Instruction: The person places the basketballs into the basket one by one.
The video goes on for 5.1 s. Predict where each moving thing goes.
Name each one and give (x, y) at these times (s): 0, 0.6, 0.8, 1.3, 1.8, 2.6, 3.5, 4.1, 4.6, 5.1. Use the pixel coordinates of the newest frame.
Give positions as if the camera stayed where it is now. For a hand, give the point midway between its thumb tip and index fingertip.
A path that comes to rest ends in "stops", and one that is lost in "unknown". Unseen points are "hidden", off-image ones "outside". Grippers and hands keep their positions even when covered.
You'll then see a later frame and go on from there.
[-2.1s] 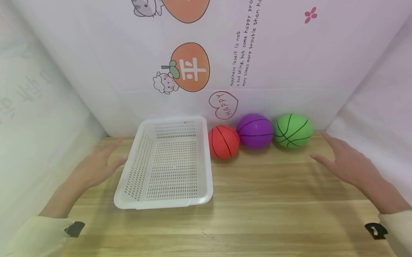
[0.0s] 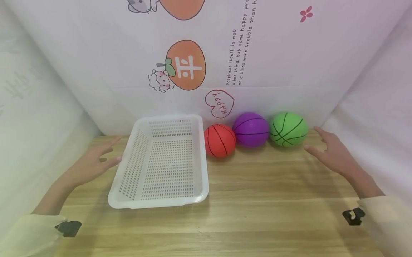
left hand: (124, 147) (124, 144) (124, 145) (123, 142) (123, 140) (127, 141) (134, 144) (134, 147) stops
right hand: (314, 135) (320, 129) (320, 129) (319, 128) (314, 126) (308, 123) (303, 126) (305, 126) (304, 126) (300, 123)

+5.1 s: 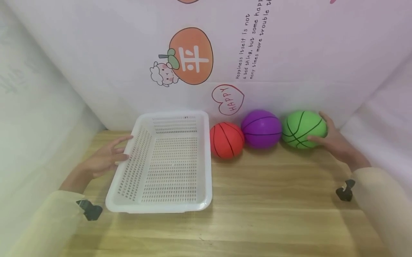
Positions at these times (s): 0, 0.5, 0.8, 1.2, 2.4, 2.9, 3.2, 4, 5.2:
green basketball: (305, 129) (304, 129) (305, 131) (316, 138) (320, 140) (320, 135) (315, 131) (304, 127) (282, 124)
right hand: (319, 124) (314, 122) (317, 123) (330, 130) (336, 132) (336, 129) (330, 125) (320, 120) (297, 114)

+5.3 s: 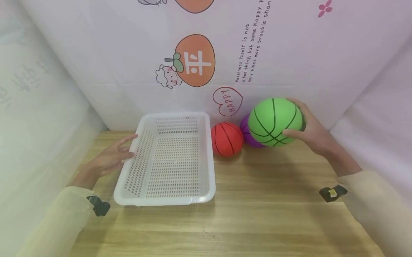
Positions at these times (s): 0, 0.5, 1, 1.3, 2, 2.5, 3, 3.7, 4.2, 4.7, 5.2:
green basketball: (276, 122) (263, 123) (255, 125) (251, 125) (246, 127) (239, 130) (233, 133) (222, 136) (210, 140) (199, 146) (193, 147)
right hand: (290, 114) (276, 115) (267, 116) (264, 116) (259, 119) (252, 122) (245, 125) (232, 128) (220, 131) (208, 136) (201, 138)

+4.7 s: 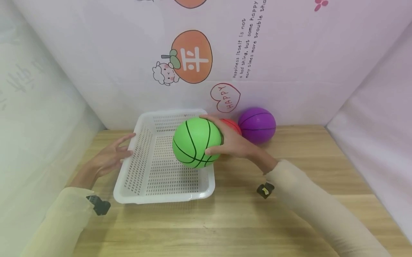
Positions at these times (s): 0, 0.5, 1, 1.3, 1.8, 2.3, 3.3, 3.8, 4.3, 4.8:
green basketball: (197, 143) (191, 144) (184, 147) (181, 149) (173, 157) (165, 157) (155, 165) (153, 169) (152, 172) (153, 172)
right hand: (206, 133) (199, 135) (189, 137) (184, 140) (174, 148) (164, 150) (151, 157) (148, 163) stops

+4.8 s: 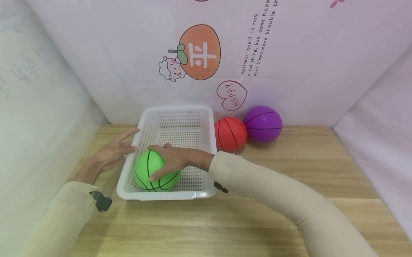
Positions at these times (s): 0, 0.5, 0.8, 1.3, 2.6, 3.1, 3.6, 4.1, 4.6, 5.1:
right hand: (152, 162) (155, 161) (156, 159) (161, 154) (178, 145) (192, 140) (206, 138) (219, 138) (225, 137) (239, 136)

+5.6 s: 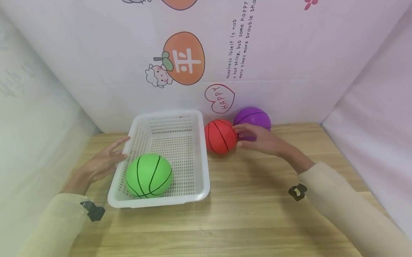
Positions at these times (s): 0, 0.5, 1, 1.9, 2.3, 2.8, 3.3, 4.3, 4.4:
right hand: (238, 137) (249, 136) (259, 138) (282, 138) (287, 133) (278, 130) (277, 127) (270, 124) (270, 123)

